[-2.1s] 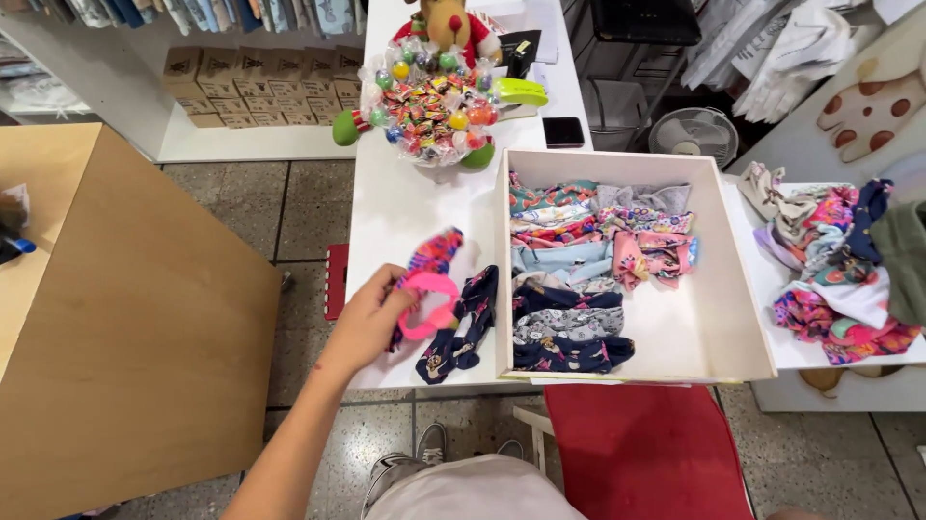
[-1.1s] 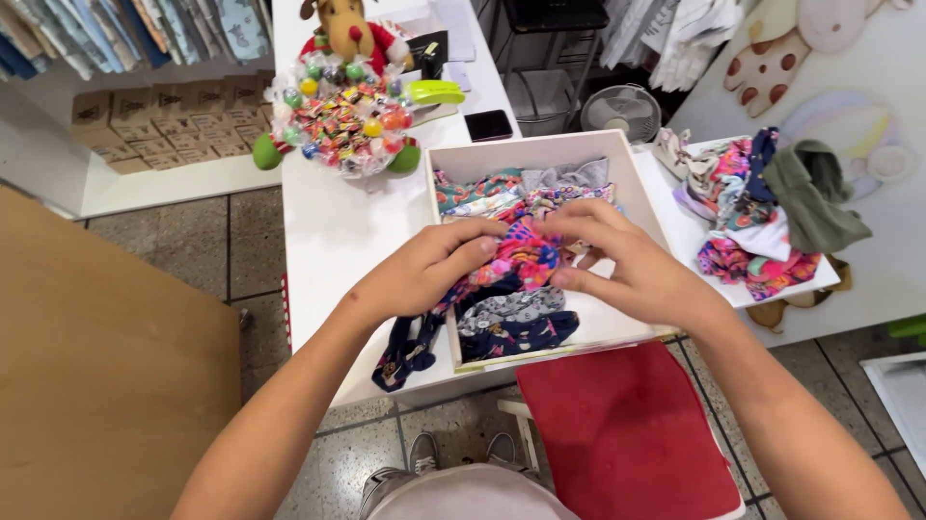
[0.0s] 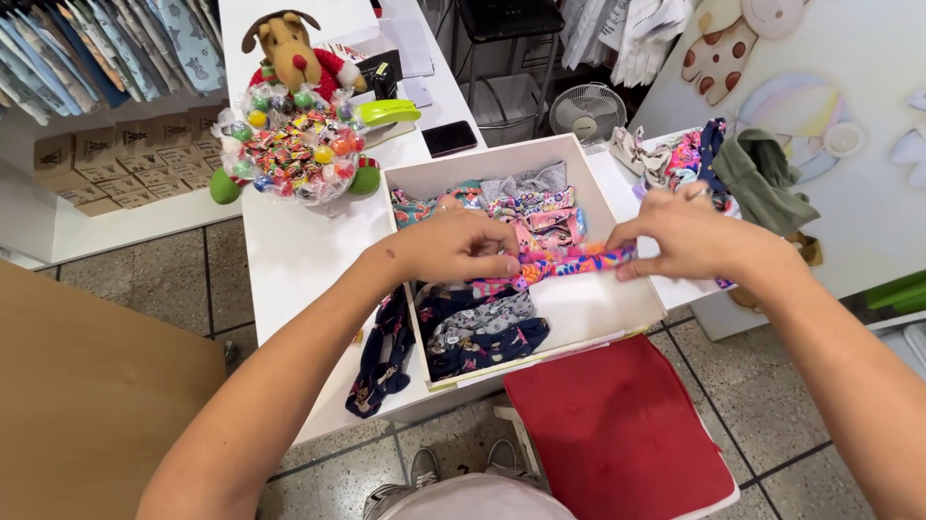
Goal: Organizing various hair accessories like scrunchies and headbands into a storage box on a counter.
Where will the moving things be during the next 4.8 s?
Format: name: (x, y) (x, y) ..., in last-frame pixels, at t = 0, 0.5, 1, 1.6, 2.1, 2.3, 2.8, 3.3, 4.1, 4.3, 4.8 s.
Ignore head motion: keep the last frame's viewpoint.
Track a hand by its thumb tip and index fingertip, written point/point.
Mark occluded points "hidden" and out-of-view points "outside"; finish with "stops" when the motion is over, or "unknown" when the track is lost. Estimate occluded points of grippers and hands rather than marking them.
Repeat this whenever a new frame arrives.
pink multicolor patterned headband: (567, 264) (565, 253) (551, 243) (548, 235) stops
navy printed headband: (382, 354) (382, 354) (382, 354) (382, 354) (382, 354) (375, 344) (381, 309) (583, 280) (563, 270) (567, 260) (555, 263)
left hand: (513, 267)/(511, 266) (561, 260)/(553, 252) (532, 238)/(532, 230) (470, 260)/(475, 240) (368, 346)/(351, 326) (404, 395)/(374, 341) (369, 369)/(360, 342) (555, 301)/(563, 286) (540, 274)/(524, 269) (540, 277)/(525, 274) (509, 279)/(509, 237)
right hand: (617, 279)/(616, 256) (581, 247)/(578, 237) (577, 245)/(575, 239) (599, 274)/(589, 252) (560, 310)/(565, 334) (551, 323)/(545, 347) (548, 324)/(527, 311) (612, 274)/(601, 261) (590, 251)/(579, 233) (559, 296)/(559, 287) (553, 301)/(553, 287)

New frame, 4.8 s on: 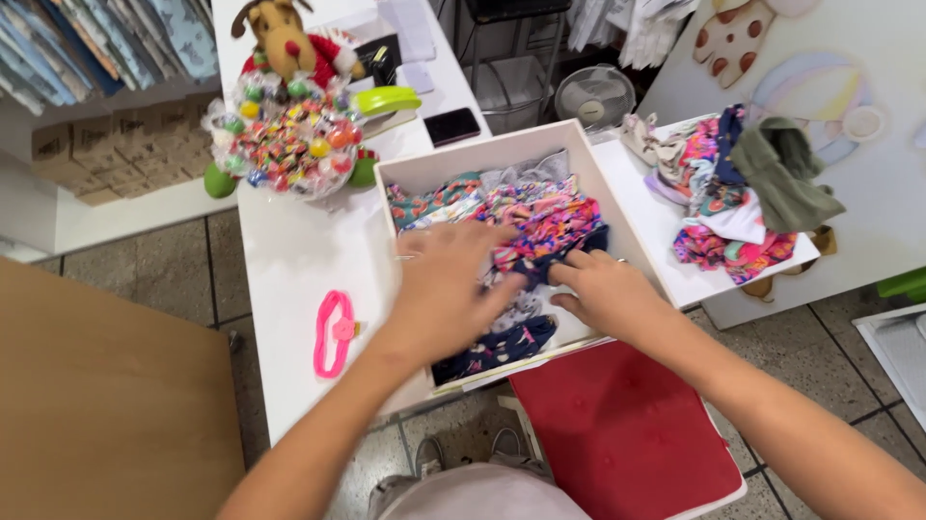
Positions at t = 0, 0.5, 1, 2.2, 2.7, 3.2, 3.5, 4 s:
neon pink elastic headband: (334, 334) (345, 330) (350, 277) (348, 293) stops
olive green headband: (784, 173) (784, 173) (784, 173) outside (598, 265) (561, 262) (568, 279) (590, 281)
left hand: (513, 280)/(514, 235) (331, 354)/(327, 349) (338, 303)/(329, 307) (572, 244)/(569, 219) (613, 251)/(626, 254) (562, 230)/(577, 247) (570, 240)/(578, 268) (554, 332)/(556, 305)
right hand: (559, 299)/(559, 284) (575, 320)/(575, 319) (720, 307)/(715, 286) outside (658, 327)/(650, 275) (585, 317)/(594, 272) (594, 299)/(610, 288) (621, 292)/(643, 293)

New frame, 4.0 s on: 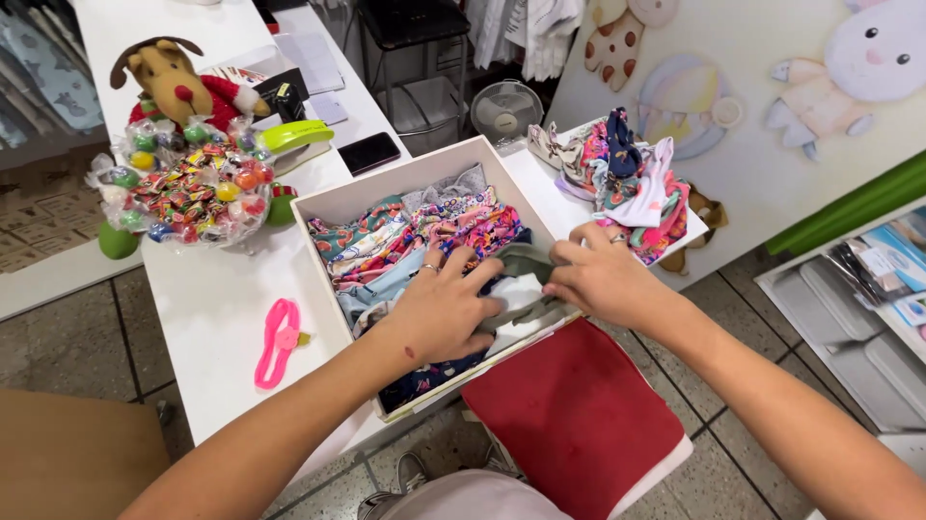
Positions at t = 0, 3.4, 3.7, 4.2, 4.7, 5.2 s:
white and pink floral headband: (647, 186) (647, 186) (647, 186) (655, 177) (678, 127) (682, 151)
right hand: (546, 290)/(566, 287) (886, 211)/(878, 208) (715, 185)/(730, 149) (670, 215)/(696, 193) (673, 214)/(687, 200) (692, 236)/(726, 215)

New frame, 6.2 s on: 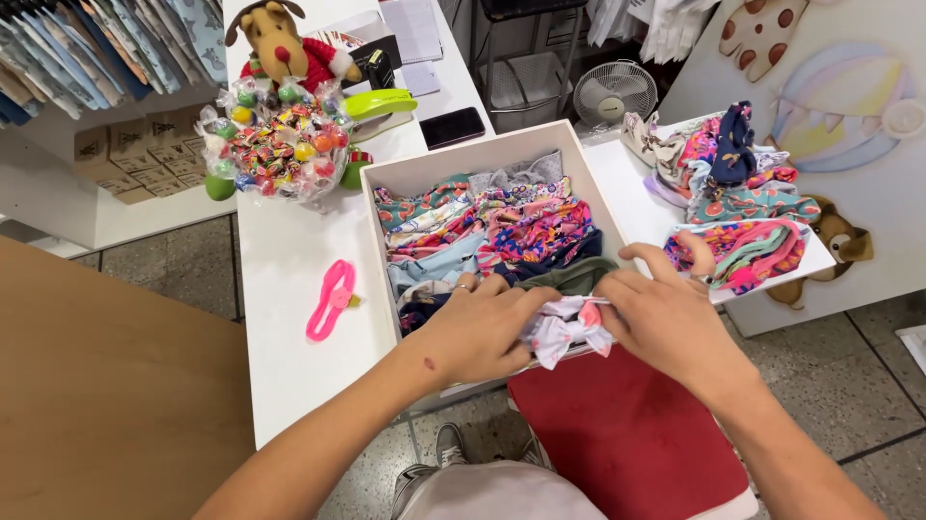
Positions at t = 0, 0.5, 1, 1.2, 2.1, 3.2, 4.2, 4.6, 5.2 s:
white and pink floral headband: (569, 328) (583, 321) (575, 336) (573, 332) (552, 325) (566, 320) (589, 312) stops
navy floral headband: (732, 144) (732, 144) (732, 144) (732, 144) (732, 144) (732, 144) (732, 144) (756, 149) (869, 158)
left hand: (525, 344)/(553, 296) (561, 337)/(548, 295) (555, 347)/(552, 321) (558, 340)/(547, 328) (502, 341)/(509, 337) (546, 311)/(542, 301) (566, 329)/(569, 297) (623, 256)/(618, 229) (744, 134)/(726, 123)
right hand: (603, 310)/(603, 303) (620, 304)/(601, 297) (588, 348)/(567, 318) (576, 341)/(565, 318) (569, 315)/(561, 304) (590, 298)/(592, 290) (713, 201)/(745, 142) (746, 186)/(759, 174) (884, 199)/(902, 195)

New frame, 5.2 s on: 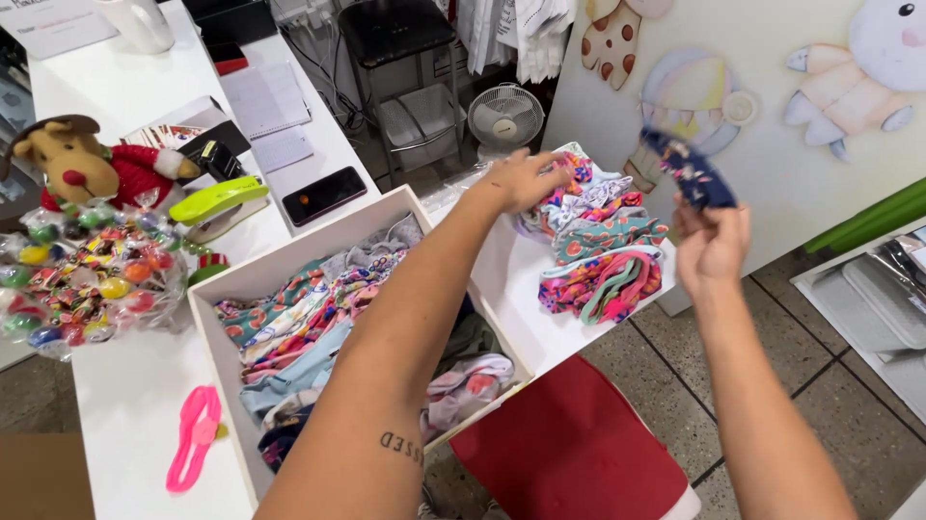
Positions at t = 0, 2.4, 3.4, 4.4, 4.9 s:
navy floral headband: (689, 170) (609, 426) outside outside outside
coral and mint elastic headbands: (619, 286) (549, 379) (669, 458) outside outside
chair with red cushion: (570, 451) (570, 451) (563, 467) (586, 479) (586, 479)
left hand: (572, 172)/(563, 157) outside (529, 504)/(524, 518) outside/(553, 483) outside
right hand: (706, 208)/(720, 202) (548, 404)/(550, 391) (656, 479)/(661, 476) outside outside

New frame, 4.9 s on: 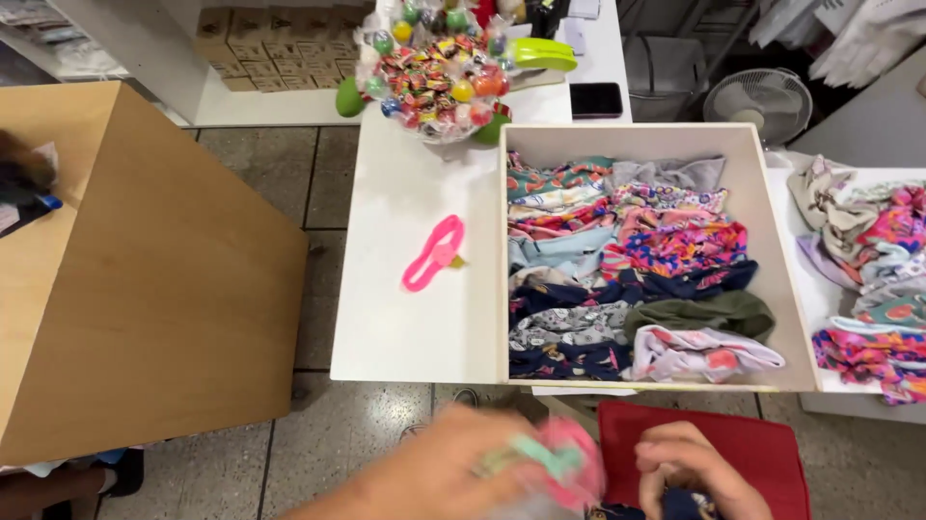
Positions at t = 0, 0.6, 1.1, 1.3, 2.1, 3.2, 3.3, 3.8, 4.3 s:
navy floral headband: (668, 506) (698, 505) (686, 419) (678, 394) (666, 177) (658, 164) stops
coral and mint elastic headbands: (553, 462) (417, 215) stops
pink multicolor patterned headband: (872, 358) (872, 358) (872, 358) (872, 358) (872, 358) (872, 358) (874, 363) outside (870, 315)
left hand: (543, 468)/(553, 468) (423, 231)/(422, 214) (646, 439)/(649, 401) (651, 397)/(652, 373) (637, 178)/(619, 168) (652, 148)/(619, 155) (655, 153)/(623, 161) (658, 166)/(633, 174) (759, 331)/(809, 274)
right hand: (654, 510)/(638, 460) (737, 488)/(705, 466) (841, 387)/(803, 381) (818, 424)/(785, 343) (728, 168)/(735, 160) (901, 402)/outside (901, 404)/(922, 383) outside outside

